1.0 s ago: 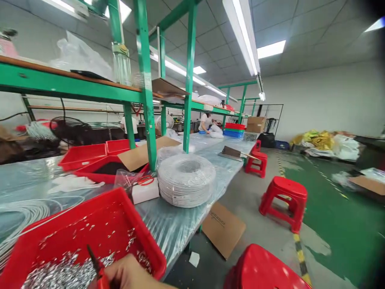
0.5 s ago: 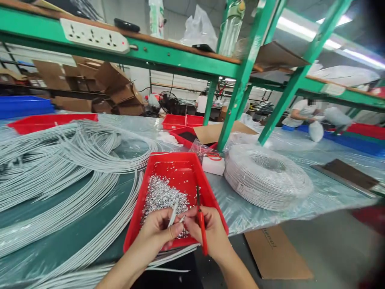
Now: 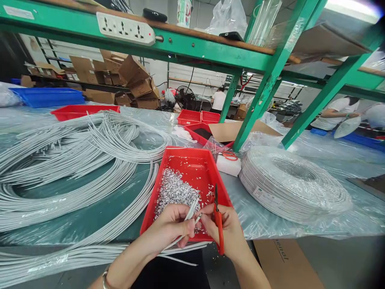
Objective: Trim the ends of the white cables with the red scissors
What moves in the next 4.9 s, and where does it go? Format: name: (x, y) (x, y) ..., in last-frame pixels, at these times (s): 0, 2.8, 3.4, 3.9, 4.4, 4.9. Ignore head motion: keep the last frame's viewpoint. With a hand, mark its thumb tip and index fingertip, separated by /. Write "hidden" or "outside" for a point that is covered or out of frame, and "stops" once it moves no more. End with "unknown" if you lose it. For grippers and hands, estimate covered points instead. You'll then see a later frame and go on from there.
red scissors: (218, 221) hidden hidden (220, 231) (220, 234) (222, 228)
bunch of white cables: (189, 218) hidden hidden (183, 222) (183, 225) (193, 240)

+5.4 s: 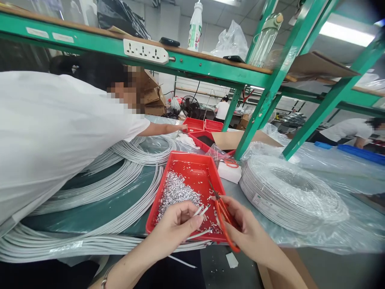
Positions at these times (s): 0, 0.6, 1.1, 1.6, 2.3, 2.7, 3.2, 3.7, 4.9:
red scissors: (222, 212) (226, 206) (225, 236) (226, 237) (233, 230) (228, 222) (231, 215) (224, 218) (239, 204)
left hand: (208, 215)/(200, 223) (202, 207)/(198, 218) (204, 212)/(204, 215) (208, 216)/(202, 222) (208, 214)/(202, 235) (208, 214)/(201, 231) (207, 212)/(200, 216) (202, 209)/(198, 219) (203, 213)/(196, 223)
right hand: (218, 214)/(213, 197) (222, 213)/(216, 196) (229, 254)/(217, 222) (234, 252)/(220, 222) (210, 226)/(214, 222) (206, 214)/(213, 223) (208, 211)/(212, 214) (199, 218)/(206, 214) (216, 203)/(222, 216)

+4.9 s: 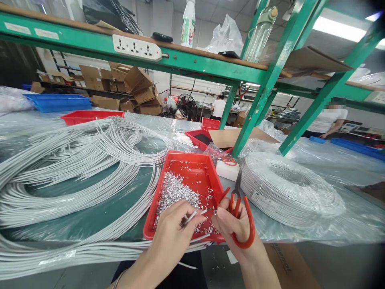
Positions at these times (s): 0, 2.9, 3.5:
red scissors: (238, 205) (206, 214) (212, 221)
bunch of white cables: (190, 218) (174, 254) (190, 229)
left hand: (202, 215)/(194, 225) (187, 235)/(189, 247) (192, 227)/(187, 240)
right hand: (214, 204)/(221, 217) (190, 220)/(199, 235) (188, 230)/(192, 231)

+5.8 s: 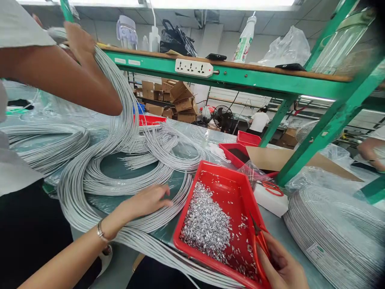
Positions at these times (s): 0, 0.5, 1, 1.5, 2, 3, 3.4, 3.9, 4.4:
red scissors: (260, 243) (260, 242) (260, 242) (275, 245) (268, 280) (264, 280) (284, 286) (274, 235) (282, 249)
bunch of white cables: (183, 191) (165, 192) (164, 192) (207, 186) (228, 224) (233, 227) (238, 229) (239, 235) (234, 225)
left hand: (173, 202)/(173, 199) (161, 205)/(160, 201) (162, 199)/(159, 202) (209, 192)/(212, 207) (240, 230)/(232, 231) (241, 241)/(234, 242) (251, 238)/(237, 257) (242, 243)/(240, 254) (242, 234)/(237, 243)
right hand: (256, 248)/(254, 234) (255, 246)/(254, 232) (256, 246)/(255, 232) (271, 245)/(265, 229) outside/(257, 248) outside/(251, 256) outside/(264, 259) (257, 235)/(263, 261) (248, 236)/(245, 240)

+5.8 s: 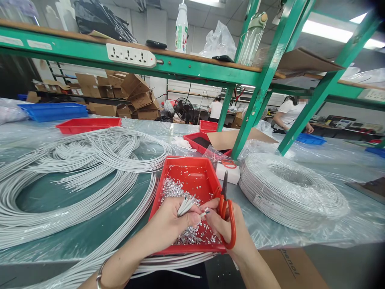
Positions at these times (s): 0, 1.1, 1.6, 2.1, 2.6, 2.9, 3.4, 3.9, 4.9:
red scissors: (226, 209) (214, 221) (219, 226) (219, 205) (219, 205) (224, 209) (219, 204) (219, 215) (229, 232)
bunch of white cables: (185, 207) (181, 200) (180, 201) (184, 215) (185, 208) (184, 207) (187, 210) (187, 201) (187, 207)
left hand: (202, 216)/(199, 224) (198, 201)/(190, 204) (196, 205)/(193, 214) (200, 221)/(200, 237) (202, 218)/(199, 220) (202, 215)/(197, 216) (205, 217)/(202, 223) (201, 204)/(192, 208) (204, 212)/(204, 222)
right hand: (200, 208)/(199, 212) (217, 236)/(208, 209) (225, 238)/(212, 213) (205, 213)/(210, 226) (206, 203)/(210, 222) (204, 211)/(202, 213) (203, 200)/(200, 197) (219, 229)/(212, 201) (229, 240)/(216, 224)

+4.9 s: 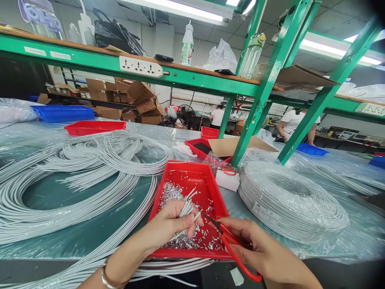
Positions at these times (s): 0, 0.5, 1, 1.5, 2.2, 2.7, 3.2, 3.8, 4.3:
red scissors: (226, 236) (219, 212) (223, 214) (227, 221) (217, 205) (232, 204) (214, 242) (219, 245) (241, 215)
bunch of white cables: (186, 210) (188, 221) (187, 219) (188, 217) (187, 221) (181, 212) (182, 217) (181, 218) (179, 222)
left hand: (202, 214)/(202, 225) (206, 229)/(203, 234) (206, 228)/(200, 229) (207, 227)/(201, 228) (203, 223)/(204, 230) (196, 218)/(191, 219) (199, 224)/(195, 224) (199, 227)/(192, 230) (198, 226)/(191, 230)
right hand: (225, 244)/(213, 228) (208, 212)/(210, 230) (207, 214)/(208, 227) (203, 219)/(205, 223) (208, 203)/(207, 201) (224, 206)/(219, 192) (219, 265)/(210, 230) (227, 259)/(212, 231) (228, 224)/(219, 207)

